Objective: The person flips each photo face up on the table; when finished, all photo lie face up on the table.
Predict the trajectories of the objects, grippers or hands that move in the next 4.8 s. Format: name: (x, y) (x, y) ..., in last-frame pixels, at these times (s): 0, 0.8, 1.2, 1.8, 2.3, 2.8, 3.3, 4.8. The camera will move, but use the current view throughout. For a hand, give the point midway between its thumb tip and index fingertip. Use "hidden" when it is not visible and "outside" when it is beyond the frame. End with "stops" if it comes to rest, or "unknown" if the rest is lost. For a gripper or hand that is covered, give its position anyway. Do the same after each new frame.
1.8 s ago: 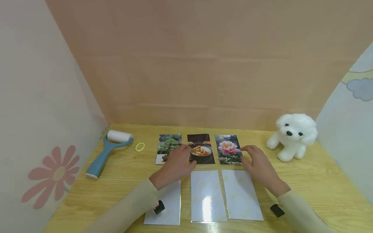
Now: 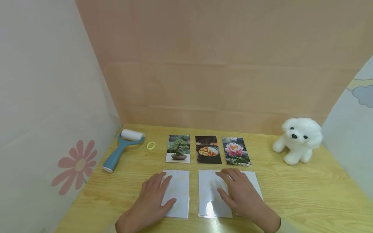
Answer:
photo of a car at sunset: (175, 193) (175, 193) (175, 193) (175, 193) (175, 192) (174, 189) (183, 189) (190, 188)
left hand: (175, 191) (170, 193) (169, 192) (169, 193) (166, 189) (161, 178) (169, 172) (182, 184)
right hand: (220, 183) (202, 196) (197, 198) (191, 204) (192, 204) (190, 202) (190, 193) (197, 184)

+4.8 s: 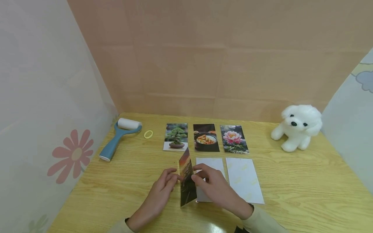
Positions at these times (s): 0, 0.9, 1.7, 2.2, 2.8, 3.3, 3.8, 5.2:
photo of a car at sunset: (187, 177) (184, 173) (176, 173) (173, 175) stops
left hand: (179, 174) (173, 177) (172, 183) (168, 185) (166, 188) (166, 188) (168, 182) (199, 190)
right hand: (193, 174) (200, 168) (194, 175) (189, 183) (186, 186) (186, 188) (190, 179) (229, 190)

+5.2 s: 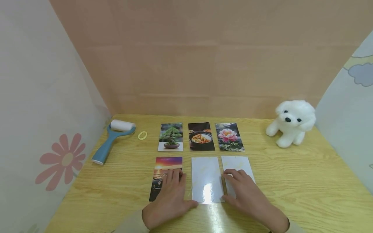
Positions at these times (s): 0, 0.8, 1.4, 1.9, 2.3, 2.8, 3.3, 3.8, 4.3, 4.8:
photo of purple wisteria: (207, 179) (205, 180) (207, 177) (209, 175) (211, 178) (214, 180) (214, 176) (210, 171) (207, 173) (204, 177)
left hand: (195, 191) (199, 195) (199, 182) (208, 177) (216, 187) (220, 197) (218, 195) (201, 178) (199, 181) (198, 186)
right hand: (225, 189) (222, 193) (221, 193) (216, 180) (215, 179) (219, 175) (227, 174) (229, 172) (227, 176) (223, 183)

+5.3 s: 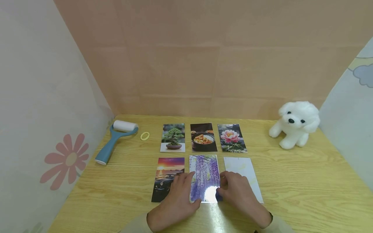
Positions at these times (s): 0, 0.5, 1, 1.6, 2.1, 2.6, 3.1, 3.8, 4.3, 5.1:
photo of tacos: (242, 179) (242, 179) (242, 179) (242, 179) (242, 179) (242, 179) (242, 179) (241, 180) (242, 180) (250, 177)
left hand: (200, 189) (201, 191) (202, 189) (221, 191) (231, 191) (234, 191) (235, 193) (234, 190) (236, 190) (254, 179)
right hand: (223, 185) (222, 186) (224, 183) (239, 181) (253, 187) (262, 190) (261, 190) (260, 190) (260, 191) (256, 179)

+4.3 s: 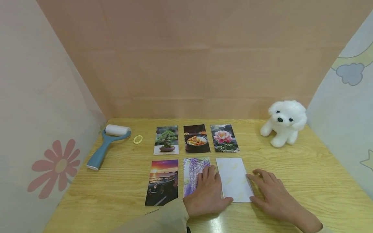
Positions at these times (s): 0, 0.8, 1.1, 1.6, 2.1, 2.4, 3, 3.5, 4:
photo of tacos: (235, 179) (242, 176) (242, 177) (243, 173) (241, 169) (240, 170) (237, 175) (236, 178) (236, 179)
left hand: (229, 190) (246, 178) (249, 184) (247, 188) (234, 179) (233, 177) (230, 180) (230, 181) (232, 184)
right hand: (252, 189) (248, 177) (246, 176) (255, 172) (260, 168) (257, 171) (255, 180) (253, 181) (252, 181)

